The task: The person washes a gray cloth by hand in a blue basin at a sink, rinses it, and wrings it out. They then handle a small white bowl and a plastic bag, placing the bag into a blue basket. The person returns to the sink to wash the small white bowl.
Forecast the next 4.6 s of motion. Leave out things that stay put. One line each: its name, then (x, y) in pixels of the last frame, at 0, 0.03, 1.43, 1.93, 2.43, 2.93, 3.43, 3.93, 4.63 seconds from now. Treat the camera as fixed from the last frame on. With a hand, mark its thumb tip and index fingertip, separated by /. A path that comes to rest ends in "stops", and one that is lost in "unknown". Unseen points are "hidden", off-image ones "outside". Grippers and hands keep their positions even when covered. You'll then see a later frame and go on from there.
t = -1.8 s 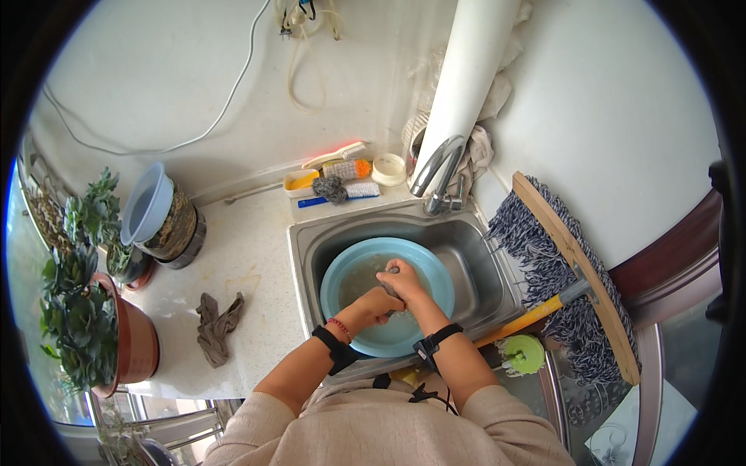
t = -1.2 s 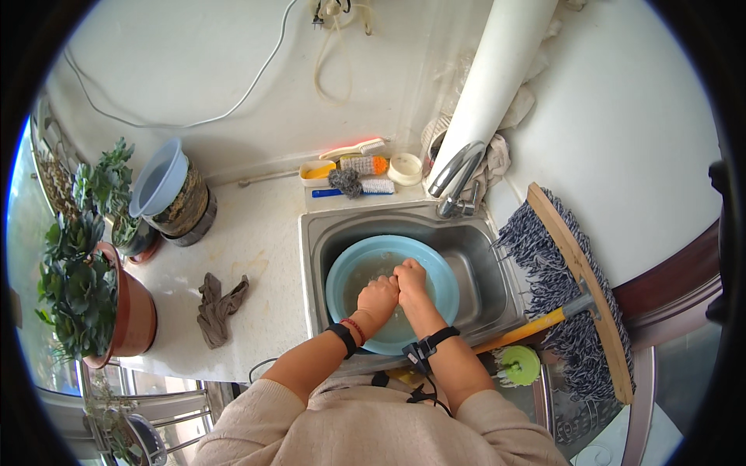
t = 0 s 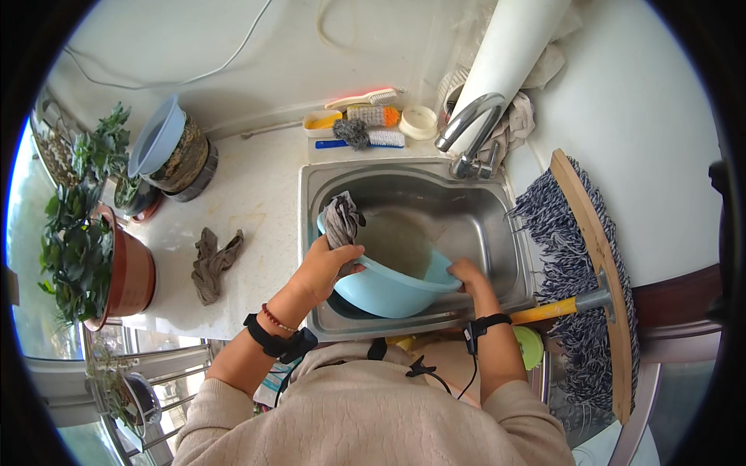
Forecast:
gray cloth with dark trim: (342, 220) (342, 216) (294, 201) (404, 256) (335, 207) (306, 201) (290, 213) (333, 220) (330, 201)
light blue plastic basin: (390, 270) (391, 271) (380, 226) (361, 192) (380, 224) (402, 225) (365, 224) (431, 243) (390, 170)
left hand: (361, 248)/(360, 241) (361, 242)/(362, 235) (314, 221)/(313, 214) (371, 258)/(373, 243) (334, 229)/(331, 218) (329, 218)/(327, 210) (304, 244)/(307, 221) (343, 240)/(348, 236) (331, 227)/(330, 212)
right hand: (445, 272)/(445, 271) (442, 274)/(443, 274) (480, 185)/(486, 159) (481, 176)/(486, 154) (486, 170)/(492, 152) (467, 234)/(472, 226) (426, 247)/(432, 240) (507, 205)/(511, 214) (473, 175)/(477, 162)

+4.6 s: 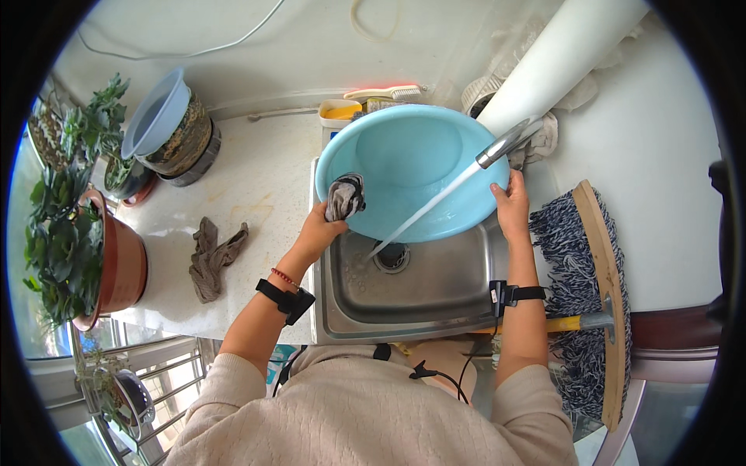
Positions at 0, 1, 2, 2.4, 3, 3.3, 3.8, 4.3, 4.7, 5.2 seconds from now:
gray cloth with dark trim: (344, 198) (377, 104) (259, 144) (249, 165) (333, 224) (358, 259) (363, 248) (399, 247) (413, 243) (413, 243)
light blue plastic basin: (411, 172) (402, 237) (376, 194) (376, 188) (401, 237) (404, 257) stops
left hand: (344, 226)/(342, 208) (395, 128)/(396, 133) (288, 181)/(285, 161) (284, 192)/(281, 178) (336, 256)/(332, 238) (343, 275)/(338, 264) (359, 272)/(345, 257) (377, 261)/(362, 238) (379, 198)/(380, 208) (403, 208)/(412, 216)
right hand: (492, 186)/(498, 173) (415, 266)/(407, 254) (424, 234)/(422, 226) (394, 240)/(403, 220) (458, 249)/(454, 244) (464, 260)/(461, 256) (410, 241)/(415, 223) (410, 239)/(414, 236) (419, 172)/(406, 179) (401, 204)/(392, 214)

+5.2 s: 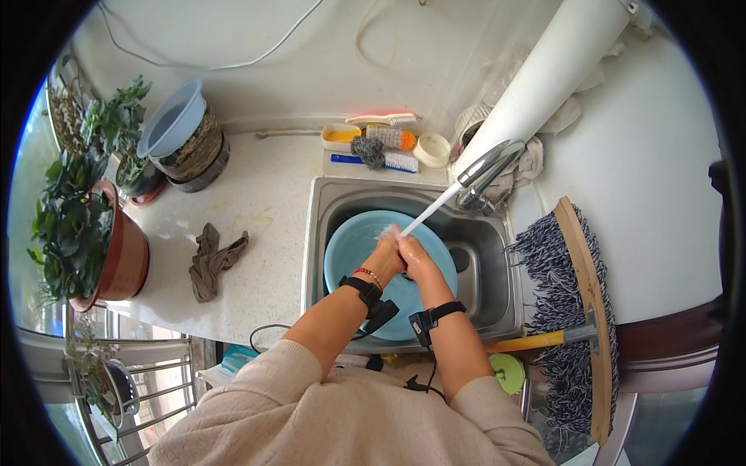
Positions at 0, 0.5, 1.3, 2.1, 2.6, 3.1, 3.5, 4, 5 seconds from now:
left hand: (396, 229)/(404, 237) (374, 281)/(369, 272) (365, 314)/(352, 313) (352, 309)/(359, 310) (358, 316)/(349, 315) (361, 319)/(348, 318) (360, 321)/(348, 321) (361, 320)/(347, 321) (379, 284)/(374, 276)
right hand: (393, 224)/(385, 235) (399, 291)/(403, 281) (395, 319)/(398, 310) (396, 318)/(400, 310) (412, 251)/(417, 248) (493, 197)/(507, 199) (484, 197)/(506, 200) (483, 195)/(507, 196) (421, 240)/(422, 240)

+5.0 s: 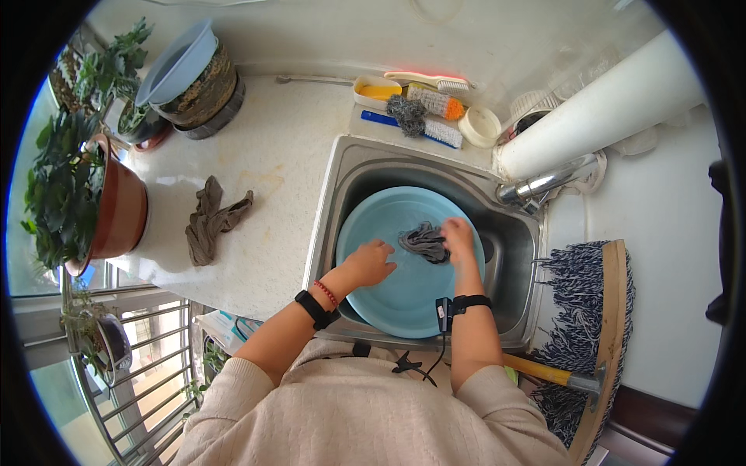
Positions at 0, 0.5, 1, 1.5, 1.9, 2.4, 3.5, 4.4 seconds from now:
gray cloth with dark trim: (424, 242) (406, 234) (402, 248) (419, 244) (428, 232) (416, 245) (395, 226) (407, 241)
left hand: (394, 266)/(390, 255) (389, 232)/(387, 237) (393, 219)/(414, 228) (394, 210)/(405, 227) (420, 226)/(414, 222) (361, 186)/(375, 190) (394, 235)/(378, 227) (424, 214)/(430, 228)
right hand: (448, 221)/(449, 221) (390, 257)/(396, 235) (394, 244)/(398, 236) (438, 217)/(432, 217) (429, 228)/(438, 207) (485, 258)/(474, 230) (410, 243)/(416, 234) (422, 230)/(425, 235)

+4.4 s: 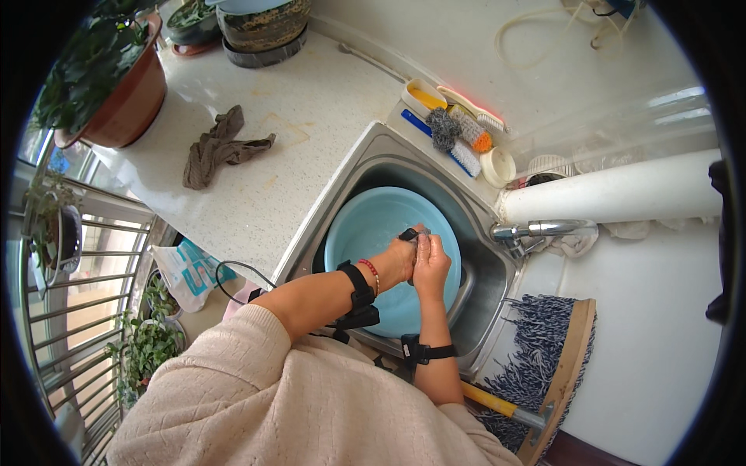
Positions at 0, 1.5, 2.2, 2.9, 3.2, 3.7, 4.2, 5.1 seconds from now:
gray cloth with dark trim: (409, 239) (408, 241) (421, 252) (418, 251) (426, 261) (429, 242) (408, 227) (394, 247)
left hand: (422, 223)/(423, 237) (394, 236)/(390, 219) (399, 219)/(384, 219) (411, 222)/(421, 240) (422, 237)/(426, 254) (398, 180)/(403, 199) (391, 210)/(382, 193) (387, 225)/(374, 226)
right hand: (420, 235)/(420, 241) (373, 248)/(377, 229) (452, 245)/(441, 240) (412, 249)/(416, 248) (443, 233)/(435, 243) (470, 264)/(470, 263) (368, 249)/(380, 231) (399, 253)/(402, 246)

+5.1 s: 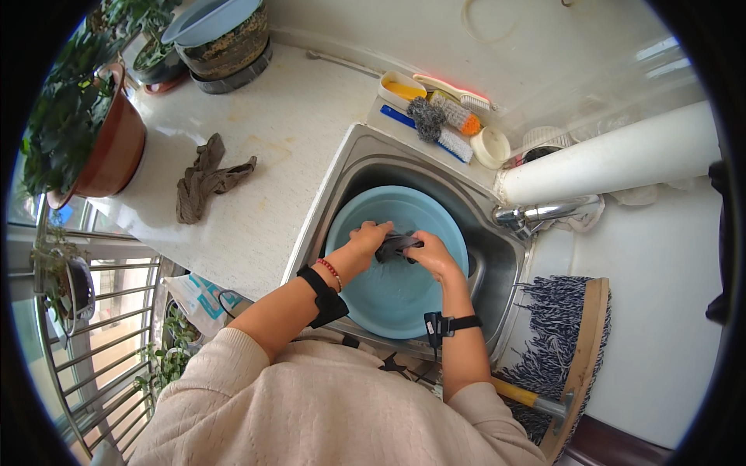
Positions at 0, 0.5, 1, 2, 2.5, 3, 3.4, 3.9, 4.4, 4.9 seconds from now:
gray cloth with dark trim: (396, 246) (407, 254) (420, 250) (406, 245) (432, 233) (402, 249) (433, 244) (452, 262) (423, 242) (394, 231)
left hand: (386, 225)/(374, 227) (405, 220)/(416, 243) (401, 215)/(409, 226) (389, 215)/(384, 212) (413, 242)/(413, 220) (404, 221)/(397, 223) (418, 227)/(415, 245) (430, 252)/(440, 252) (387, 219)/(386, 230) (382, 200)/(385, 208)
right hand: (402, 251)/(405, 244) (396, 253)/(405, 262) (429, 230)/(432, 237) (380, 254)/(384, 232) (448, 226)/(448, 214) (393, 242)/(395, 236) (439, 236)/(450, 211) (485, 259)/(501, 222) (451, 242)/(457, 217) (402, 242)/(404, 234)

